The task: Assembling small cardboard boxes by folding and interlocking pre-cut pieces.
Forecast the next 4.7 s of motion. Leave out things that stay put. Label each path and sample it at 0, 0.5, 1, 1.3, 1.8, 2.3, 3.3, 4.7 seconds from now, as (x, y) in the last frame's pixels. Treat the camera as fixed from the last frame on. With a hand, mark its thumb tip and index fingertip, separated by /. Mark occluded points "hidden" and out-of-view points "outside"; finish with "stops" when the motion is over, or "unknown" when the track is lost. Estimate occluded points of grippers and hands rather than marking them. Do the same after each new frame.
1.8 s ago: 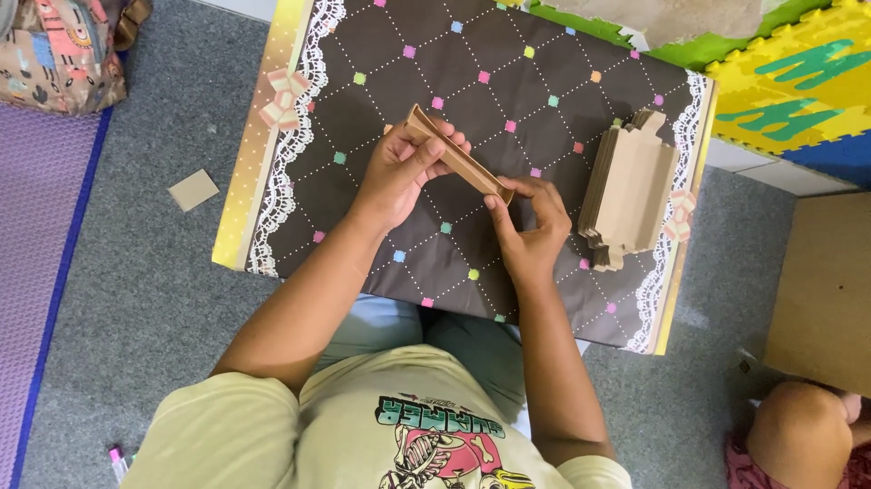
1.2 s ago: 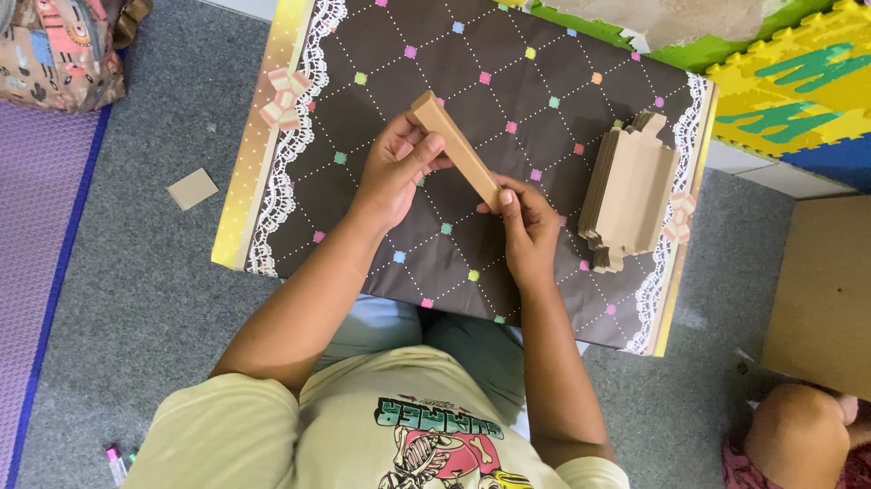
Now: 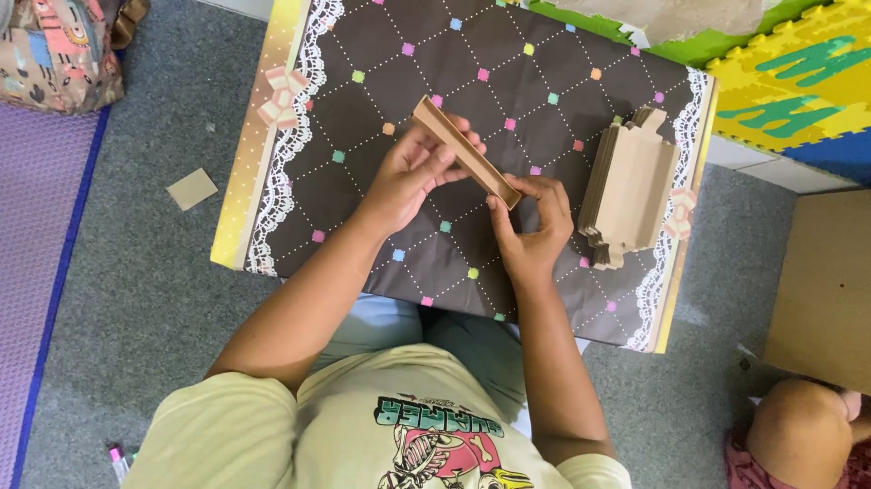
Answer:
narrow brown cardboard tray: (467, 152) (453, 138) (465, 146) (479, 198) (488, 221) (487, 218) (467, 151) (357, 52)
left hand: (452, 149)/(464, 126) (439, 135)/(456, 96) (457, 145)/(476, 128) (483, 196)/(494, 185) (496, 229)/(507, 208) (496, 233)/(511, 203) (414, 126)/(431, 85) (357, 38)/outside
right hand: (490, 193)/(509, 180) (464, 212)/(502, 166) (459, 209)/(462, 207) (532, 192)/(564, 155) (534, 185)/(541, 195) (544, 185)/(537, 181) (513, 203)/(531, 190) (473, 203)/(478, 190)

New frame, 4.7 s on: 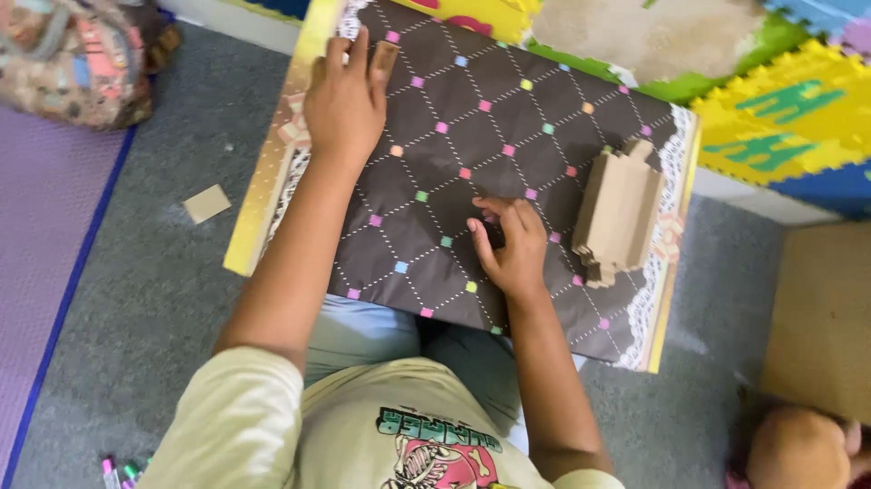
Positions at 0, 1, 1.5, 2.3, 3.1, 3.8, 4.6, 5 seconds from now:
pre-cut cardboard box blank with end tabs: (622, 211) (625, 212) (650, 205) (501, 156) (519, 177) (512, 183) (496, 206) (489, 199)
left hand: (374, 69)/(362, 31) (485, 185)/(502, 166) (487, 185)/(502, 170) (476, 163)/(472, 176) (479, 151)/(497, 173) (508, 185)/(514, 172) (496, 207)/(499, 198) (470, 193)/(476, 179)
right hand: (474, 218)/(479, 206) (637, 228)/(651, 238) (674, 225)/(674, 233) (524, 172)/(529, 172) (522, 181)/(529, 182) (510, 192)/(518, 195) (527, 187)/(564, 150) (518, 193)/(544, 180)

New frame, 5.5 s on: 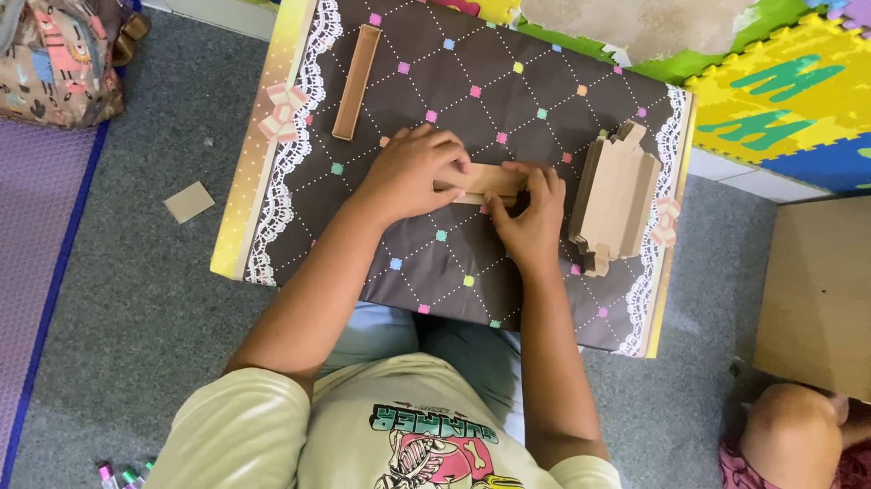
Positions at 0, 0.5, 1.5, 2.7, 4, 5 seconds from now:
pre-cut cardboard box blank with end tabs: (474, 182) (474, 196) (466, 193) (480, 232) stops
left hand: (457, 194)/(460, 175) (460, 196)/(467, 179) (451, 209)/(443, 168) (450, 253)/(478, 225) (456, 244)/(471, 212) (459, 216)/(455, 212)
right hand: (489, 199)/(507, 169) (491, 193)/(500, 185) (480, 210)/(493, 177) (487, 255)/(495, 227) (491, 257)/(485, 218) (503, 232)/(512, 225)

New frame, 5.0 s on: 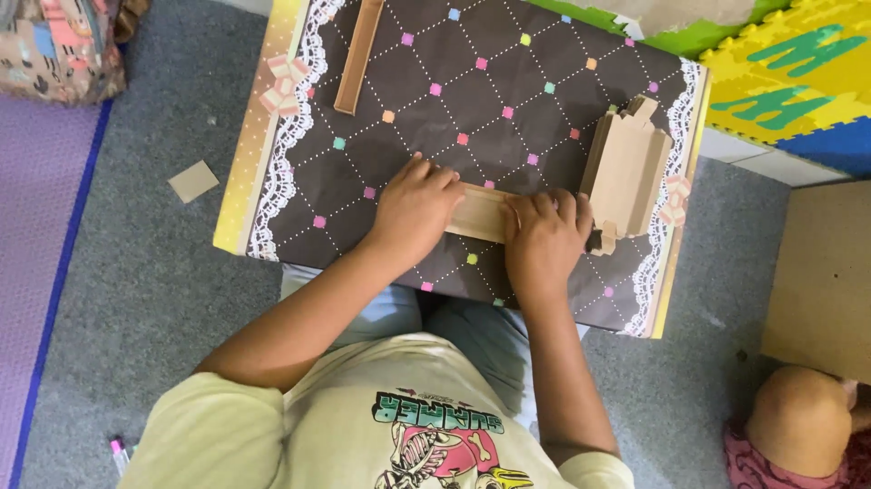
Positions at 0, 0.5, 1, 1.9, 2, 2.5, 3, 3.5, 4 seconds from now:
pre-cut cardboard box blank with end tabs: (479, 213) (479, 222) (472, 222) (467, 209) (475, 196) (489, 202) (482, 196) (477, 207) (463, 205)
left hand: (461, 194)/(458, 190) (459, 201)/(463, 200) (472, 270)/(467, 219) (452, 241)/(432, 177) (453, 235)/(439, 183) (460, 218)/(477, 162) (466, 216)/(483, 171) (460, 198)/(471, 191) (431, 208)/(434, 188)
right hand: (506, 210)/(515, 203) (505, 207)/(509, 212) (474, 246)/(478, 216) (494, 223)/(509, 214) (497, 221)/(508, 212) (481, 229)/(480, 218) (464, 229)/(469, 225) (495, 209)/(490, 192) (489, 206)/(492, 188)

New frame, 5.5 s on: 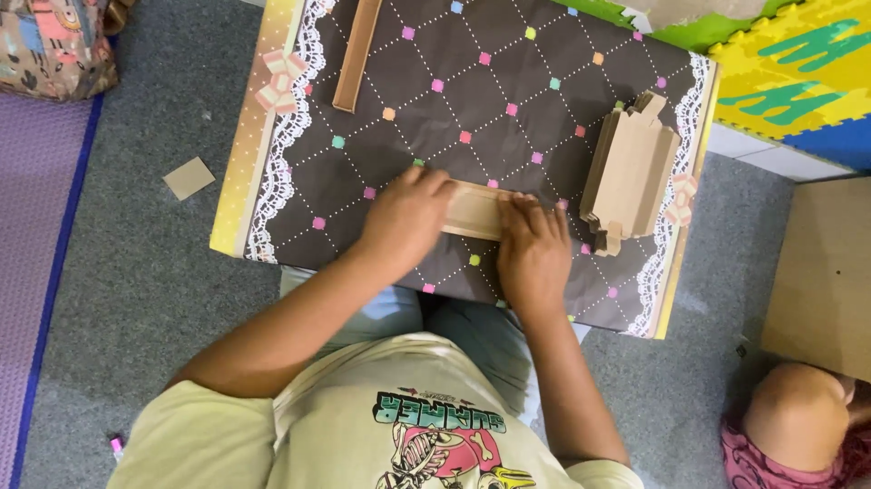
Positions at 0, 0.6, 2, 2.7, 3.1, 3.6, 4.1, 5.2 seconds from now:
pre-cut cardboard box blank with end tabs: (474, 211) (475, 210) (476, 212) (494, 149) (503, 165) (503, 171) (494, 174) (494, 187)
left hand: (442, 203)/(451, 192) (454, 189)/(459, 182) (446, 223)/(452, 174) (486, 176)/(492, 146) (482, 181)/(502, 157) (483, 187)/(502, 171) (478, 185)/(488, 185) (480, 198)/(485, 156)
right hand: (506, 221)/(502, 200) (501, 207)/(508, 197) (503, 220)/(513, 202) (508, 190)/(523, 172) (487, 199)/(518, 180) (498, 210)/(510, 199) (493, 211)/(501, 205) (493, 209)/(495, 197)

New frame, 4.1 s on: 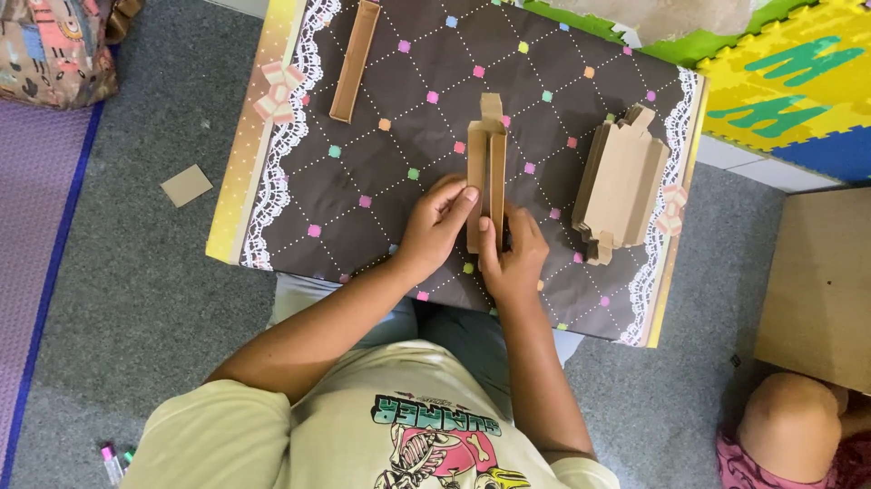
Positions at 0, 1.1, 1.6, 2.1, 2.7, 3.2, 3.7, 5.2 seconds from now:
pre-cut cardboard box blank with end tabs: (487, 183) (487, 196) (493, 202) (495, 210) (506, 239) (495, 241) (492, 238) (469, 247)
left hand: (471, 193)/(482, 194) (473, 207)/(478, 165) (487, 211)/(491, 175) (485, 208)/(501, 195) (504, 238)/(524, 229) (493, 225)/(514, 228) (497, 224)/(511, 235) (491, 243)/(513, 208)
right hand: (486, 219)/(493, 213) (486, 217)/(488, 205) (488, 215)/(495, 215) (533, 220)/(549, 196) (532, 218)/(569, 195) (515, 216)/(542, 205) (543, 216)/(531, 194) (504, 213)/(511, 197)

